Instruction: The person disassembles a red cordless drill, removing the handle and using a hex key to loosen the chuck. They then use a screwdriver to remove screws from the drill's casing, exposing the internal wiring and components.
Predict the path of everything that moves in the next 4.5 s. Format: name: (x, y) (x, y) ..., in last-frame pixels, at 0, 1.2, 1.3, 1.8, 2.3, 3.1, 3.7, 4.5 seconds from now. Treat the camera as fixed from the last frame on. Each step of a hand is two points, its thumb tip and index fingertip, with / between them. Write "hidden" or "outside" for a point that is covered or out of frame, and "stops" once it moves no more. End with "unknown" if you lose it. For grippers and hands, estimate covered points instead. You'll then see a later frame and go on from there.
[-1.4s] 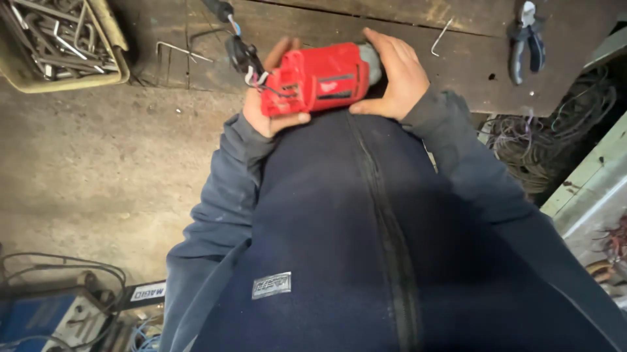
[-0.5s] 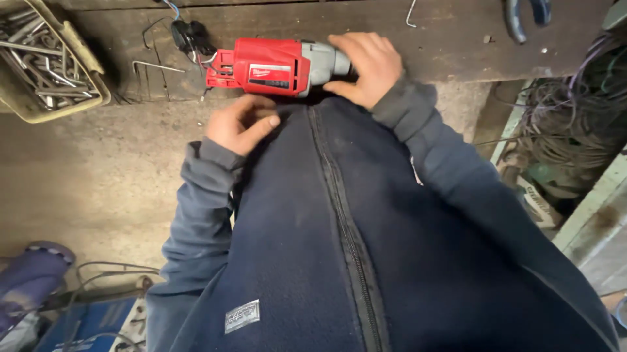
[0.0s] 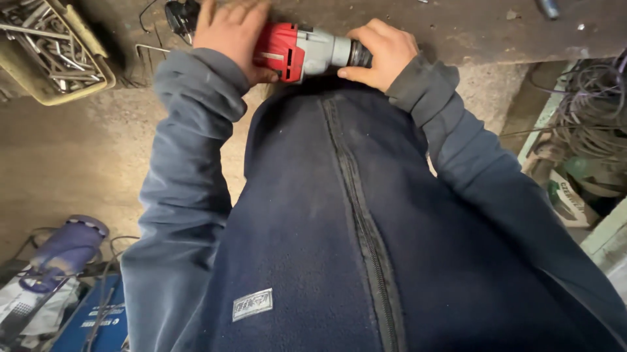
red and grey power drill: (286, 53) (289, 49) (290, 48) (292, 42) (293, 42) (267, 39) (245, 39) (291, 39)
left hand: (274, 78)/outside (273, 82)/(271, 10) (273, 80)/(271, 11) (276, 66)/(268, 11) (268, 45)/(273, 5) (186, 57)/(166, 24) (144, 57)/(138, 37) (42, 11)/outside
right hand: (343, 74)/(351, 40) (356, 80)/(361, 37) (362, 73)/(363, 33) (370, 62)/(356, 44) (358, 85)/(361, 50) (345, 48)/(355, 10) (331, 43)/(336, 8) (358, 56)/(377, 21)

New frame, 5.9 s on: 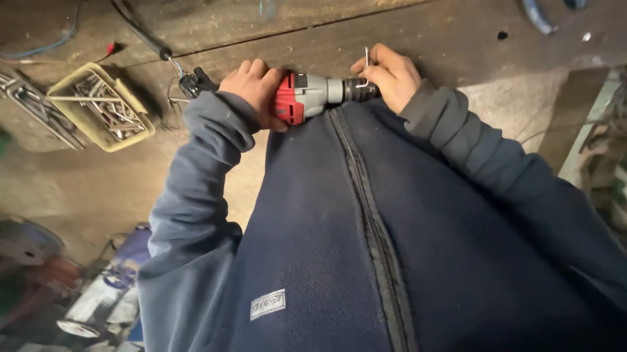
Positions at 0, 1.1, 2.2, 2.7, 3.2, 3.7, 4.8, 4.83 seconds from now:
red and grey power drill: (294, 97) (276, 95) (281, 96) (279, 94) (279, 102) stops
silver hex key: (366, 66) (319, 85) (311, 78) (309, 74) (306, 82) (307, 90) (309, 72) (310, 72)
left hand: (280, 130)/(283, 70) (279, 109)/(265, 75) (281, 125)/(274, 64) (282, 126)/(272, 63) (286, 131)/(274, 65) (288, 129)/(274, 72) (287, 130)/(278, 68) (287, 130)/(278, 68)
right hand: (370, 69)/(362, 68) (312, 92)/(315, 85) (308, 92)/(311, 88) (305, 86)/(305, 86) (301, 94)/(306, 85) (303, 98)/(307, 89) (303, 79)/(310, 83) (303, 79)/(310, 83)

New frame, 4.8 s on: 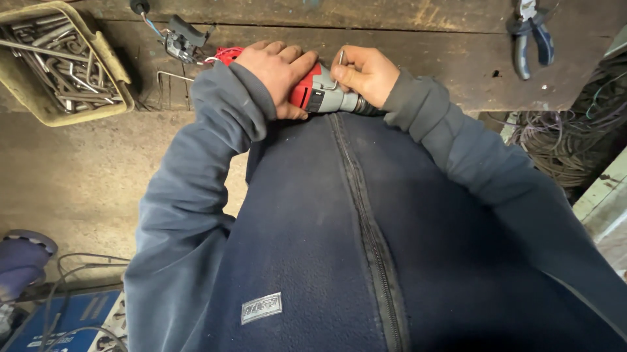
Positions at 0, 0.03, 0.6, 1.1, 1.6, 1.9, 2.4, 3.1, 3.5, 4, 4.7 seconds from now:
silver hex key: (340, 65) (340, 65) (340, 64) (339, 65) (330, 86) (342, 65) (341, 61) (338, 59) (327, 80) (359, 70) (359, 63)
left hand: (302, 118)/(311, 51) (302, 118)/(311, 51) (303, 118)/(311, 52) (300, 119)/(311, 53) (300, 119)/(307, 51) (301, 117)/(308, 51) (301, 118)/(308, 51) (302, 118)/(310, 51) (300, 119)/(310, 52) (304, 120)/(308, 62) (284, 115)/(266, 91)
right hand: (333, 70)/(336, 76) (332, 70)/(336, 77) (333, 72)/(335, 78) (330, 77)/(341, 78) (343, 104)/(334, 94) (336, 69)/(336, 75) (334, 67)/(339, 76) (330, 66)/(338, 80) (328, 74)/(334, 71) (356, 63)/(358, 67) (361, 67)/(369, 75)

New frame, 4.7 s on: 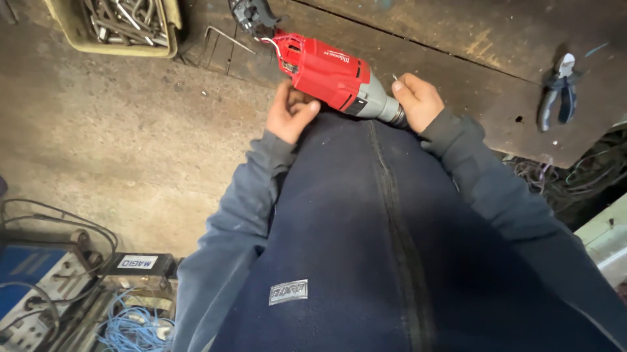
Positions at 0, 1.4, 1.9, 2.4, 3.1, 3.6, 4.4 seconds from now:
red and grey power drill: (339, 80) (347, 91) (329, 82) (326, 69) (339, 83) (339, 83) (317, 74)
silver hex key: (396, 78) hidden (324, 88) (335, 27) (343, 30) (340, 30) (317, 28)
thin steel hex key: (229, 38) (229, 38) (229, 38) (229, 38) (238, 73) (253, 90) (305, 45)
left hand: (312, 105)/(300, 79) (295, 86)/(285, 72) (295, 80)/(284, 63) (263, 89)/(257, 69) (217, 87)/(221, 60) (227, 89)/(227, 80) (294, 83)/(268, 52)
right hand: (398, 82)/(401, 92) (440, 45)/(451, 44) (345, 82)/(346, 76) (354, 20)/(350, 24) (355, 26)/(351, 36) (348, 28)/(351, 26) (314, 47)/(314, 38)

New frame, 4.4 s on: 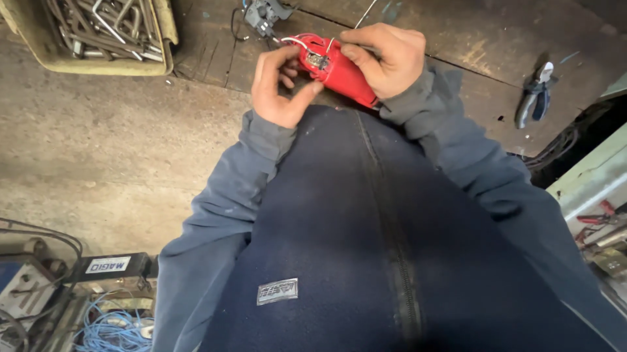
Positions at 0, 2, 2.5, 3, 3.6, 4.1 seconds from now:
red and grey power drill: (344, 74) (354, 73) (375, 89) (370, 87) (383, 122) (355, 102)
thin steel hex key: (331, 43) (363, 19) hidden hidden hidden hidden
red-handled screwdriver: hidden hidden hidden (452, 38) (365, 126) (375, 128)
left hand: (319, 83)/(295, 49) (336, 84)/(311, 39) (333, 91)/(311, 44) (331, 93)/(311, 46) (331, 114)/(339, 87) (319, 97)/(325, 88)
right hand: (348, 48)/(349, 38) (375, 2)/(369, 12) unknown

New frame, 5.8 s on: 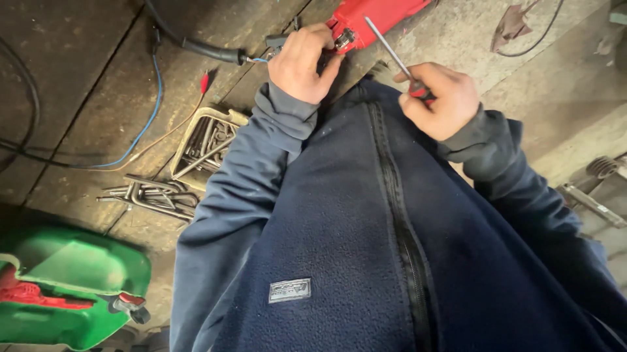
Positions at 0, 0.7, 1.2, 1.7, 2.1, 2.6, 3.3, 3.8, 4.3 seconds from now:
red-handled screwdriver: (402, 66) (391, 82) stops
right hand: (407, 95)/(404, 73) (397, 110)/(392, 79) (396, 109)/(390, 77) (394, 111)/(382, 86) (394, 110)/(380, 88) (392, 111)/(386, 82) (399, 109)/(385, 84) stops

